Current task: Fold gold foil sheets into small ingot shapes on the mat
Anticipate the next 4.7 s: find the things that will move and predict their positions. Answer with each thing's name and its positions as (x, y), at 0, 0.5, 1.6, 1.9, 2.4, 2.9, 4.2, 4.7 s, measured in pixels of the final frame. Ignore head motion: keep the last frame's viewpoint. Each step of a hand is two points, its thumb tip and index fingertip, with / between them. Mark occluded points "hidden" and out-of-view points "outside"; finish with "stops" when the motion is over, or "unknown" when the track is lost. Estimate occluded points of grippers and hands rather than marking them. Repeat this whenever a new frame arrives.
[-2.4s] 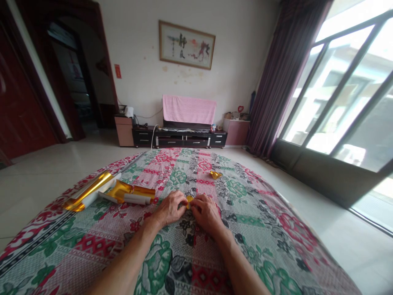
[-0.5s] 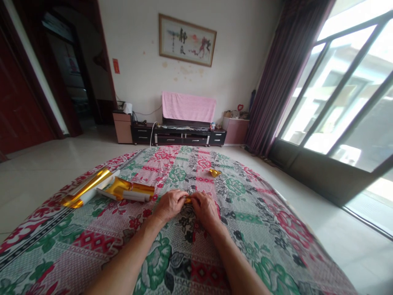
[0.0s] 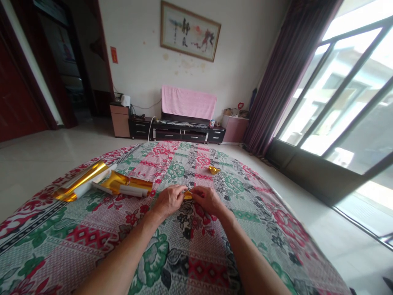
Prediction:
left hand: (182, 194)/(188, 189) (182, 195)/(188, 190) (184, 195)/(186, 198) stops

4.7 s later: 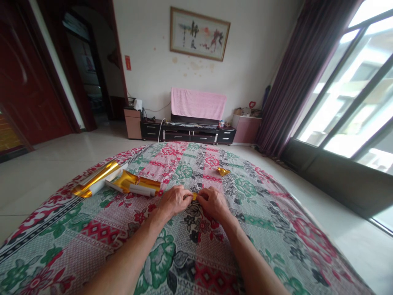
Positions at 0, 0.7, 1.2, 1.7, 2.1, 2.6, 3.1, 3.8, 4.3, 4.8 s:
small folded gold foil piece: (194, 197) (193, 197) (195, 196) (195, 188) (194, 188) (194, 186) (194, 188) (193, 188) stops
left hand: (190, 197)/(192, 198) (186, 196)/(192, 196) (191, 196)/(191, 200) (187, 189)/(188, 194) (190, 189)/(192, 192) (191, 191)/(194, 190) stops
right hand: (200, 196)/(199, 197) (200, 197)/(199, 197) (202, 197)/(199, 197) (199, 189)/(200, 183) (197, 187)/(197, 181) (196, 188)/(194, 184) (195, 190)/(193, 185) stops

